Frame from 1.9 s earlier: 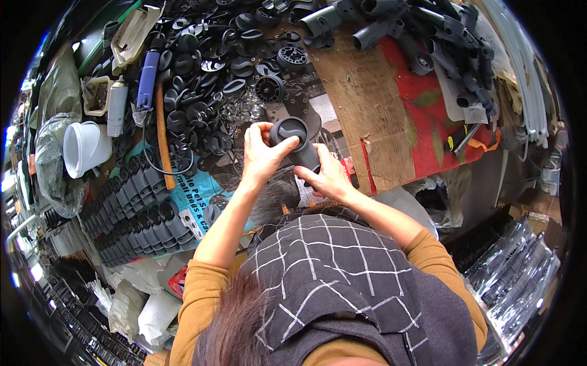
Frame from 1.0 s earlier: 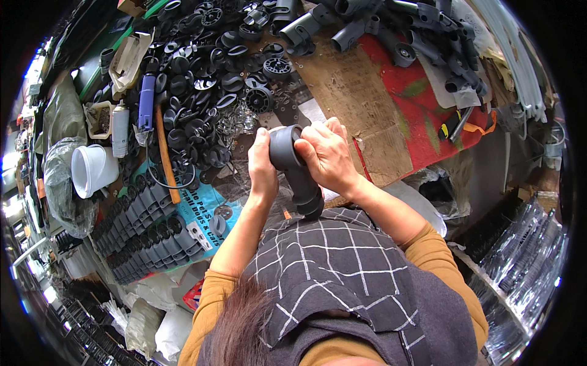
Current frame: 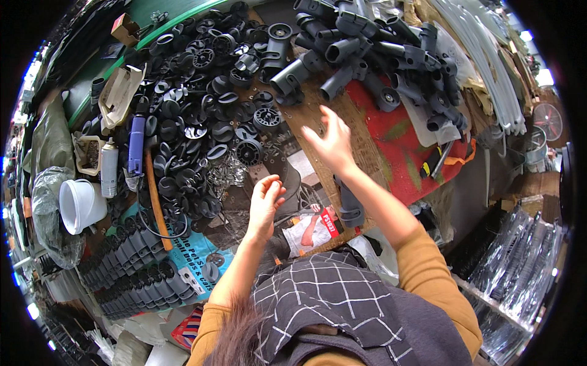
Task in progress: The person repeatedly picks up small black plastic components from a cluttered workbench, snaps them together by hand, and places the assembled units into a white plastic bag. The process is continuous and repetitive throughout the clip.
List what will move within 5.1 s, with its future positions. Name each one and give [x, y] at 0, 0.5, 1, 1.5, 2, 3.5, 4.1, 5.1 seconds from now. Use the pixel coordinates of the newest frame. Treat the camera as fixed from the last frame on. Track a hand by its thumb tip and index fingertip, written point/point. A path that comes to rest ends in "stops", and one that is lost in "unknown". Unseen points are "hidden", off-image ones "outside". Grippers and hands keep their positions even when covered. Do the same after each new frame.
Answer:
dark grey plastic joint housing with cap: [350, 205] [350, 205] [350, 205] [350, 205] [350, 205] [350, 205] [350, 205] [345, 181]
dark grey plastic joint housing: [295, 75] [305, 93] [295, 223] [296, 227] [296, 227] [288, 218] [301, 238] [300, 217]
round black ridged cap: hidden hidden hidden [293, 213] [289, 207] [289, 199] hidden hidden
left hand: [275, 183]/[276, 178] [262, 171]/[272, 164] [290, 209]/[281, 191] [281, 211]/[279, 210] [285, 214]/[274, 197] [248, 185]/[278, 186] [271, 196]/[290, 191] [311, 207]/[295, 175]
right hand: [304, 134]/[327, 106] [321, 106]/[316, 96] [287, 100]/[293, 93] [298, 208]/[306, 211] [294, 207]/[294, 189] [285, 238]/[288, 215] [305, 210]/[309, 213] [338, 194]/[359, 180]

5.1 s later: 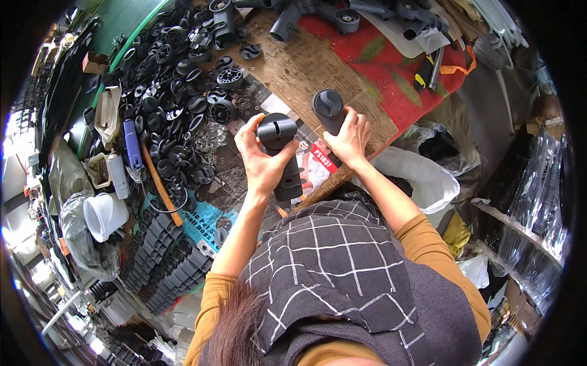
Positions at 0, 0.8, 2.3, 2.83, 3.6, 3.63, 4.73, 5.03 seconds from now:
dark grey plastic joint housing with cap: [331, 113] [417, 188] hidden hidden hidden hidden hidden hidden
dark grey plastic joint housing: [283, 157] [400, 182] hidden hidden hidden hidden hidden hidden
dark grey plastic joint housing: hidden hidden [265, 169] [281, 172] [280, 171] [280, 171] [284, 176] [284, 176]
round black ridged cap: hidden hidden [215, 97] [216, 97] [219, 98] [218, 97] [274, 157] [273, 155]
left hand: [292, 144]/[261, 116] [303, 140]/[292, 120] [257, 147]/[245, 137] [259, 148]/[252, 142] [241, 149]/[236, 143] [242, 149]/[237, 143] [270, 161]/[266, 173] [270, 161]/[261, 154]
right hand: [327, 128]/[345, 109] [417, 176]/[404, 178] [279, 145]/[275, 135] [219, 91]/[223, 85] [229, 91]/[219, 95] [229, 91]/[218, 95] [282, 157]/[293, 157] [284, 154]/[287, 143]

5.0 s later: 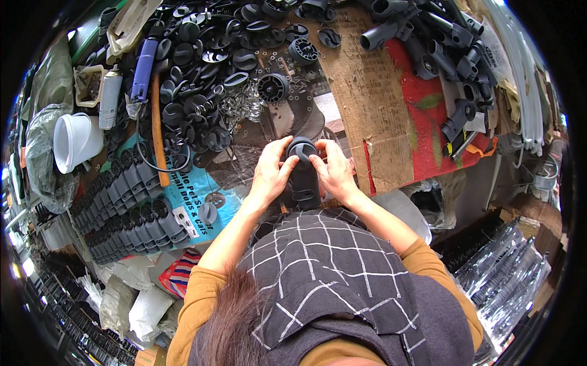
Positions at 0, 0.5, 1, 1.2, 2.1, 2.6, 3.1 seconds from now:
dark grey plastic joint housing: [304, 178] [303, 177] [302, 181] [299, 149] [314, 170] [331, 135] [359, 150]
round black ridged cap: [303, 153] [302, 151] [300, 156] [294, 131] [320, 124] [337, 120] [357, 132]
left hand: [297, 157]/[288, 144] [295, 157]/[293, 137] [301, 172]/[295, 146] [298, 140]/[272, 123] [276, 120]/[303, 124] [302, 92]/[325, 106] [314, 123]/[316, 120]
right hand: [312, 156]/[319, 145] [308, 154]/[311, 144] [304, 156]/[306, 149] [293, 174]/[310, 141] [313, 145]/[325, 141] [319, 162]/[344, 122] [366, 34]/[400, 43]

